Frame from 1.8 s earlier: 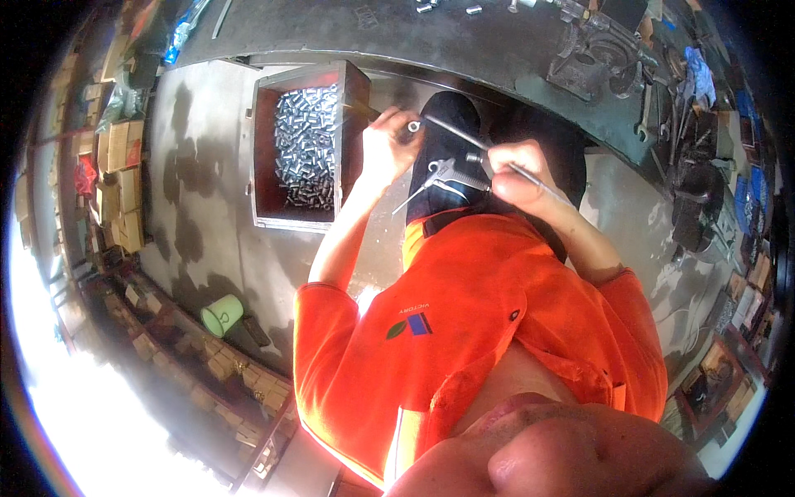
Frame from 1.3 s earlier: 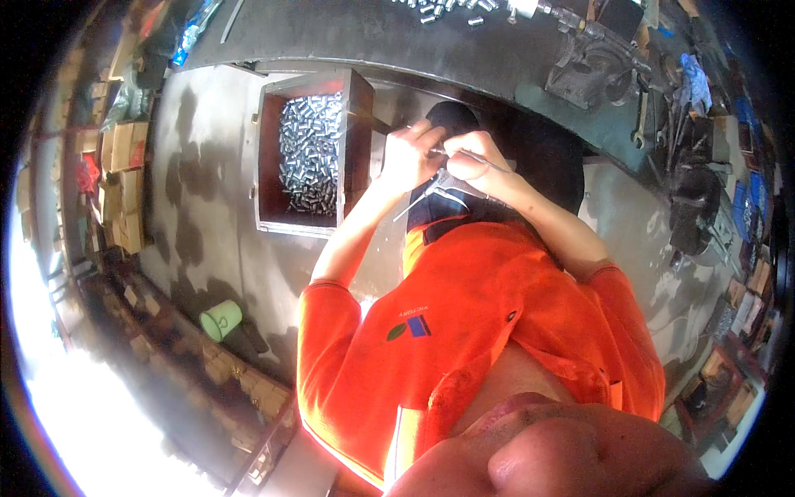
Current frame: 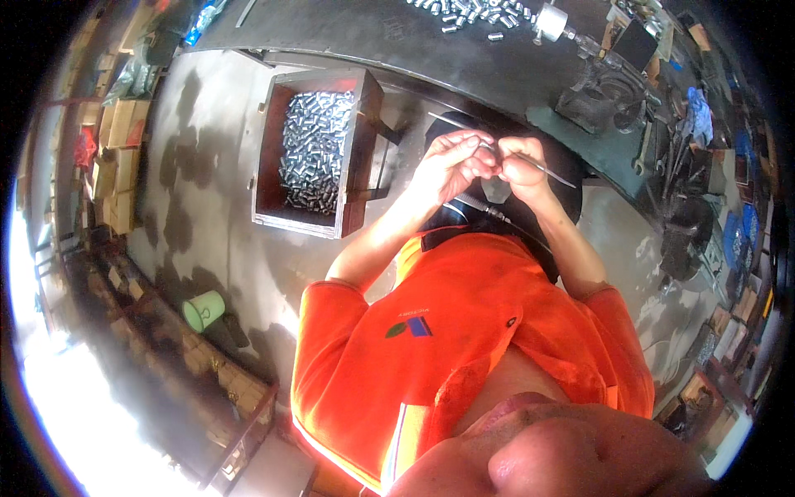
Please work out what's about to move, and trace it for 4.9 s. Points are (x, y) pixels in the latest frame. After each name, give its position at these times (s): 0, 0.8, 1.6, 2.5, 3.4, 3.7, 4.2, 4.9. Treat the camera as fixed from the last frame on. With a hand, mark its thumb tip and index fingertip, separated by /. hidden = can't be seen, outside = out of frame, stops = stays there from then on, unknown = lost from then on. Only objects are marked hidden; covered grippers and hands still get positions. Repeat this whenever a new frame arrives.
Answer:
long thin metal file: (507, 148) (497, 166) (484, 165) (480, 167) (492, 167) (501, 177) (482, 177) (526, 163)
short metal thread gauge: hidden hidden (469, 165) (455, 163) (465, 157) (485, 183) (449, 170) (512, 162)
small silver metal fitting: (484, 147) (472, 157) hidden hidden hidden hidden hidden hidden
small silver metal fitting: hidden hidden hidden (433, 159) (448, 152) (412, 137) (433, 156) outside
left hand: (470, 138)/(488, 140) (473, 156)/(478, 160) (311, 165)/(302, 160) (422, 146)/(434, 162) (453, 159)/(455, 149) (420, 146)/(419, 132) (439, 158)/(446, 144) outside
right hand: (502, 163)/(517, 168) (480, 174)/(494, 180) (483, 180)/(496, 182) (469, 183)/(486, 184) (472, 177)/(485, 179) (501, 204)/(519, 203) (464, 183)/(476, 184) (520, 187)/(538, 188)

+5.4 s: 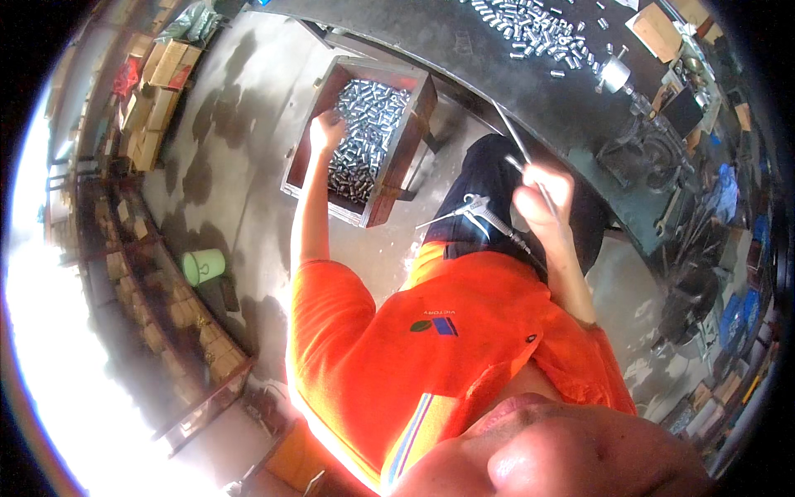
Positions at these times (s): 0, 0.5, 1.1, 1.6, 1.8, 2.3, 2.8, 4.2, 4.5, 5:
long thin metal file: (528, 162) (536, 187) (568, 232) (538, 200) (537, 201) (525, 201) (529, 198) (517, 197) (563, 214) (546, 209)
short metal thread gauge: (515, 164) (520, 183) (557, 231) (519, 191) (518, 190) (509, 192) (515, 193) (493, 185) (547, 210) (527, 203)
small silver metal fitting: hidden hidden hidden (497, 179) (493, 175) (497, 186) (508, 188) (484, 172) (477, 123) (487, 141)
left hand: (351, 116)/(350, 111) (351, 127)/(345, 126) (364, 109)/(365, 107) (479, 172)/(497, 162) (481, 166)/(496, 167) (500, 176)/(502, 183) (508, 185)/(512, 181) (490, 173)/(496, 163) (482, 131)/(483, 119) (490, 147)/(495, 135)
right hand: (523, 188)/(540, 194) (525, 212)/(541, 217) (554, 256)/(571, 261) (524, 216)/(540, 220) (522, 215)/(537, 219) (507, 216)/(522, 214) (512, 213)/(526, 215) (502, 203)/(513, 208) (551, 232)/(565, 236) (536, 225)/(550, 231)

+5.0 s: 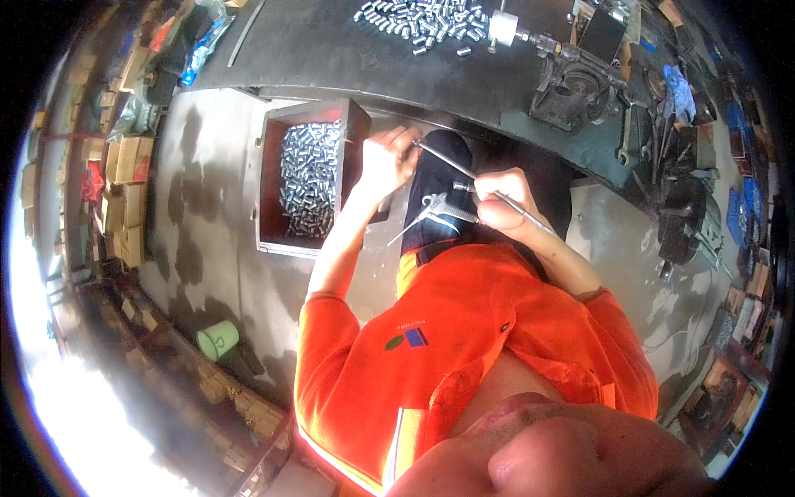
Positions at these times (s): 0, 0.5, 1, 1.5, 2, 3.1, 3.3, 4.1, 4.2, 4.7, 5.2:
long thin metal file: (487, 185) (502, 163) (516, 171) (495, 176) (500, 186) (478, 189) (474, 189) (470, 188) (473, 189) (475, 186) (486, 183)
short metal thread gauge: (466, 188) (490, 165) (506, 170) (486, 177) hidden hidden (451, 187) (453, 188) (454, 186) (456, 183) (462, 168)
small silver metal fitting: (414, 144) (448, 115) hidden hidden hidden hidden hidden hidden hidden hidden hidden
small silver metal fitting: hidden hidden hidden hidden hidden (374, 145) (432, 190) (440, 183) (442, 181) (447, 181) (452, 143)
left hand: (419, 148)/(419, 136) (452, 118)/(453, 105) (396, 44)/(395, 40) (297, 160)/(295, 154) (301, 142)/(286, 141) (358, 149)/(368, 142) (418, 177)/(433, 184) (440, 186)/(442, 178) (442, 186)/(444, 177) (446, 176)/(449, 178) (437, 137)/(446, 135)
right hand: (483, 205)/(499, 206) (499, 185)/(515, 186) (517, 193)/(532, 195) (497, 199)/(515, 198) (486, 206)/(507, 206) (464, 206)/(490, 203) (467, 206)/(481, 205) (461, 210)/(459, 203) (461, 208)/(461, 201) (462, 204)/(476, 199) (469, 189)/(481, 192)

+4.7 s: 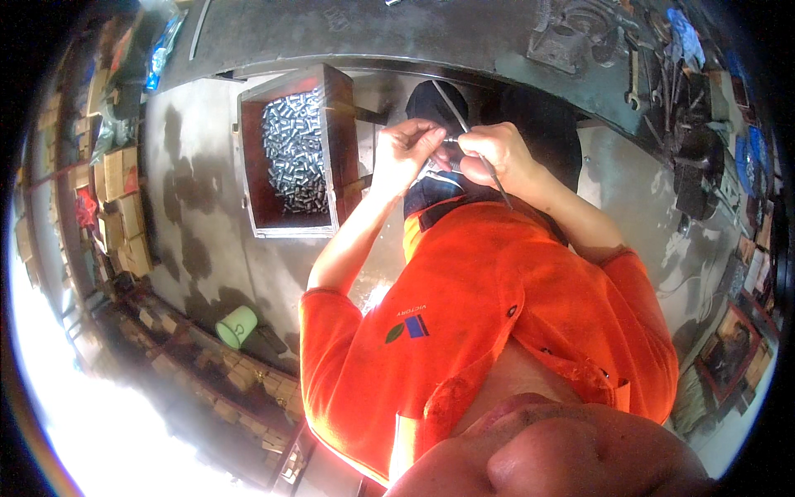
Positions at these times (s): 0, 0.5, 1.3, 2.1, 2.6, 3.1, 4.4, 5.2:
long thin metal file: (475, 142) (487, 137) (492, 129) (488, 144) (490, 132) (486, 134) (515, 119) (492, 131)
short metal thread gauge: (453, 140) (457, 123) (460, 122) (468, 149) (470, 134) (465, 133) (497, 117) (475, 131)
small silver metal fitting: (442, 139) (442, 97) (418, 88) (420, 106) (457, 133) (449, 130) outside hidden
left hand: (441, 133)/(445, 135) (424, 93)/(434, 89) (400, 85)/(417, 80) (405, 94)/(424, 95) (454, 131)/(460, 127) (460, 136)/(460, 125) outside (292, 124)/(281, 127)
right hand: (462, 163)/(477, 156) (468, 146)/(482, 147) (476, 142)/(492, 146) (488, 168)/(503, 161) (486, 155)/(503, 152) (478, 151)/(494, 152) (514, 142)/(532, 141) (486, 153)/(511, 147)

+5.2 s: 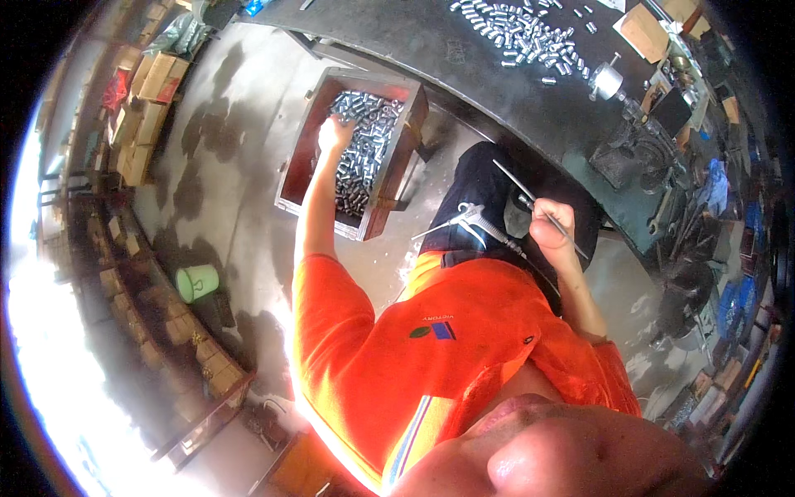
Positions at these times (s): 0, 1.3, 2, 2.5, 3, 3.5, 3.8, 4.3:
long thin metal file: (542, 209) hidden (528, 228) (528, 223) (535, 243) (531, 220) (565, 213) (546, 209)
short metal thread gauge: (528, 203) hidden (509, 219) (510, 213) (519, 242) (509, 202) (553, 207) (540, 212)
small silver metal fitting: hidden hidden (497, 213) (495, 203) (472, 179) (496, 178) (531, 72) hidden
left hand: (357, 119)/(345, 116) (382, 104)/(392, 105) (499, 200)/(498, 210) (495, 211)/(500, 200) (471, 187)/(477, 174) (494, 183)/(504, 171) (527, 78)/(527, 62) (411, 92)/(407, 87)
right hand: (531, 224)/(550, 228) (474, 388)/(508, 357) (515, 242)/(527, 243) (514, 241)/(534, 241) (529, 270)/(548, 266) (518, 225)/(527, 229) (554, 234)/(568, 237) (545, 238)/(560, 239)

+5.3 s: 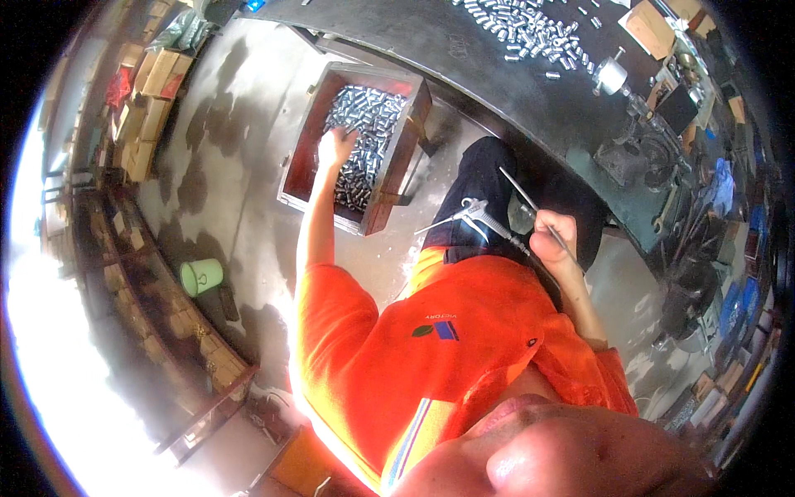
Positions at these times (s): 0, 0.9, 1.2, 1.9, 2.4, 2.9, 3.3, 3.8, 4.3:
long thin metal file: (542, 217) (528, 210) (527, 209) (542, 211) (530, 226) (534, 211) (522, 195) (535, 220) (540, 219)
short metal thread gauge: (529, 210) (507, 198) (513, 201) (524, 202) (514, 195) (504, 189) (495, 184) (516, 212) (525, 212)
small silver metal fitting: hidden (495, 190) (502, 193) (486, 171) (476, 170) (465, 166) (473, 164) (520, 54) hidden
left hand: (360, 134)/(353, 132) (491, 176)/(502, 185) (503, 192)/(510, 190) (491, 181)/(492, 172) (475, 175)/(480, 164) (470, 170)/(476, 158) (478, 167)/(483, 154) (520, 62)/(511, 48) (417, 62)/(416, 51)
right hand: (534, 236)/(550, 236) (512, 224)/(527, 225) (513, 221)/(524, 224) (528, 227)/(544, 230) (516, 238)/(532, 240) (524, 226)/(538, 231) (507, 205)/(519, 208) (526, 234)/(540, 237) (527, 235)/(544, 237)

